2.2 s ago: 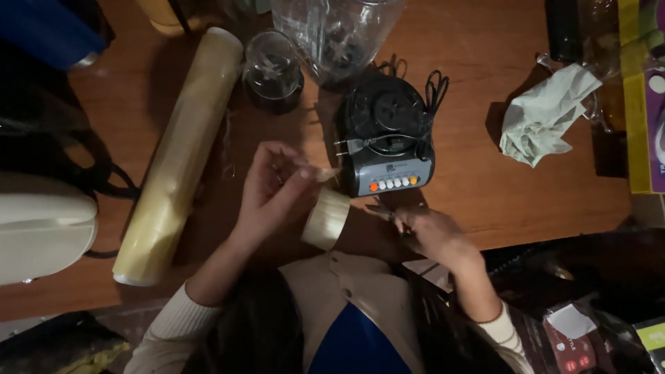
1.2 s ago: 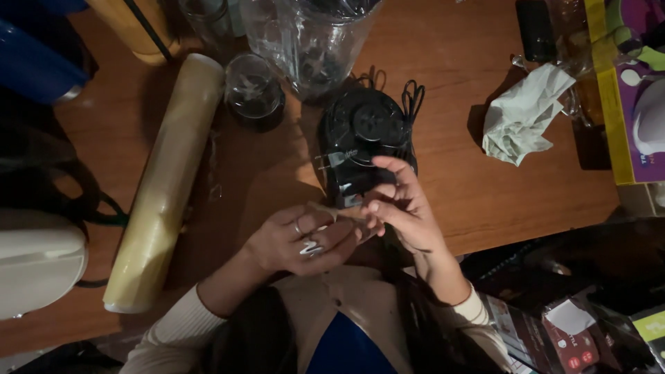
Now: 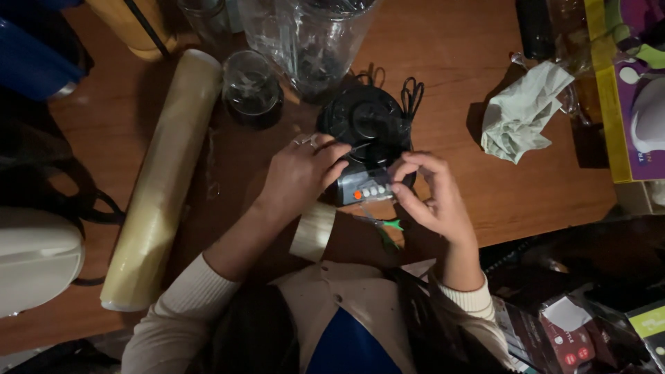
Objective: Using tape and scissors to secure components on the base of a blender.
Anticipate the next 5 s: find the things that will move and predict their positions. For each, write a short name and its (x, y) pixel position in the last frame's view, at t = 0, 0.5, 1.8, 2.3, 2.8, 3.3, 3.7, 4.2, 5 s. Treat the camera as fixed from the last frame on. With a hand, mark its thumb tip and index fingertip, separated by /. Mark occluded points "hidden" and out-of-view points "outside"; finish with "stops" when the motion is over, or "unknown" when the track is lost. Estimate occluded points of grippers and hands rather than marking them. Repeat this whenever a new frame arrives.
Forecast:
strip of clear tape: (372, 166) (360, 157) (360, 154) (357, 155) (358, 156) (357, 158) (358, 159) (357, 160) (365, 157)
left hand: (346, 162)/(347, 147) (342, 164)/(346, 151) (344, 165)/(348, 149) (343, 168)/(336, 142) (343, 167)/(351, 148) (344, 170)/(348, 151) (341, 169)/(350, 148) (340, 167)/(353, 147) (342, 168)/(361, 145)
right hand: (393, 187)/(405, 154) (379, 163)/(382, 134) (376, 150)/(378, 123) (374, 148)/(375, 122) (372, 150)/(368, 119) (367, 148)/(362, 116) (370, 150)/(371, 115) (366, 149)/(371, 116) (383, 145)/(375, 118)

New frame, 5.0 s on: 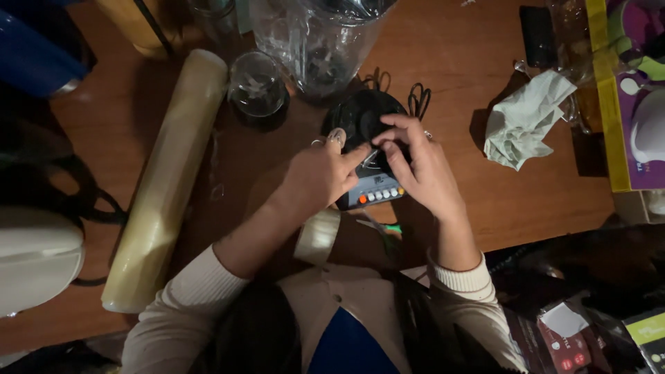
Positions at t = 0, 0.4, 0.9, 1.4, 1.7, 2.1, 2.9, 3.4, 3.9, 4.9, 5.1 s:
left hand: (346, 168)/(366, 145) (347, 164)/(365, 143) (353, 165)/(352, 157) (370, 154)/(363, 153) (366, 168)/(367, 145) (357, 178)/(366, 150) (363, 165)/(366, 148) (363, 164)/(366, 149) (360, 165)/(366, 146) (349, 173)/(361, 146) (349, 172)/(361, 147)
right hand: (390, 147)/(383, 120) (381, 167)/(376, 134) (382, 168)/(371, 146) (383, 175)/(373, 157) (383, 193)/(386, 164) (380, 195)/(371, 171) (383, 196)/(373, 172) (387, 189)/(383, 162) (383, 185)/(380, 159) (364, 195)/(356, 168) (361, 197)/(354, 169)

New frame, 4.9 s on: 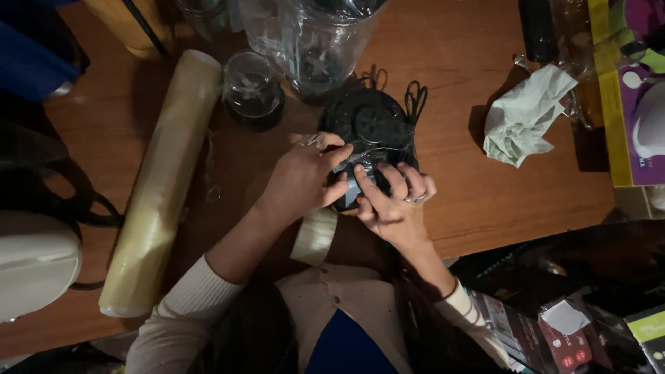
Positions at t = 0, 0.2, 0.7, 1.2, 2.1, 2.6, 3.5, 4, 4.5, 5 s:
black bundled power cord: (412, 110) (412, 110) (412, 110) (411, 109) (403, 110) (409, 108) (413, 100) (411, 97) stops
left hand: (344, 175)/(356, 148) (345, 174)/(356, 149) (343, 175)/(353, 149) (343, 175)/(358, 148) (344, 176)/(355, 148) (347, 173)/(354, 148) (376, 133)/(380, 116) (387, 130)/(400, 94) (383, 126)/(398, 93) (393, 132)/(386, 95)
right hand: (360, 197)/(351, 170) (357, 199)/(350, 171) (433, 135)/(441, 110) (404, 118)/(418, 110) (404, 122)/(413, 96) (401, 119)/(404, 102) (405, 126)/(397, 114) (405, 130)/(392, 114) (405, 128)/(391, 111) (399, 119)/(401, 97)

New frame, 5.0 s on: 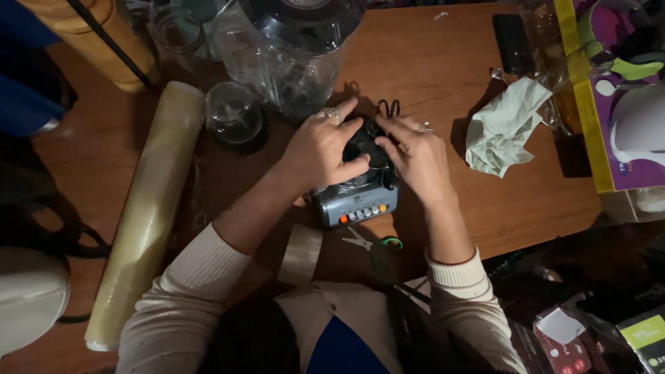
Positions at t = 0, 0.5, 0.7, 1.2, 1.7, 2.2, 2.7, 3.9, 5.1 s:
black bundled power cord: (387, 116) (388, 115) (387, 113) (383, 111) (392, 126) (391, 124) (391, 122) (397, 125) (382, 136)
left hand: (371, 156)/(362, 121) (369, 152)/(367, 119) (365, 155)/(364, 104) (365, 159)/(367, 108) (365, 156)/(366, 124) (364, 158)/(370, 124) (363, 159)/(370, 123) (359, 160)/(368, 121) (353, 160)/(370, 117)
right hand: (377, 143)/(378, 121) (377, 141)/(374, 130) (376, 141)/(372, 132) (379, 140)/(373, 127) (401, 131)/(407, 112) (386, 133)/(394, 121) (383, 138)/(386, 129) (407, 136)/(406, 125) (386, 139)/(374, 132)

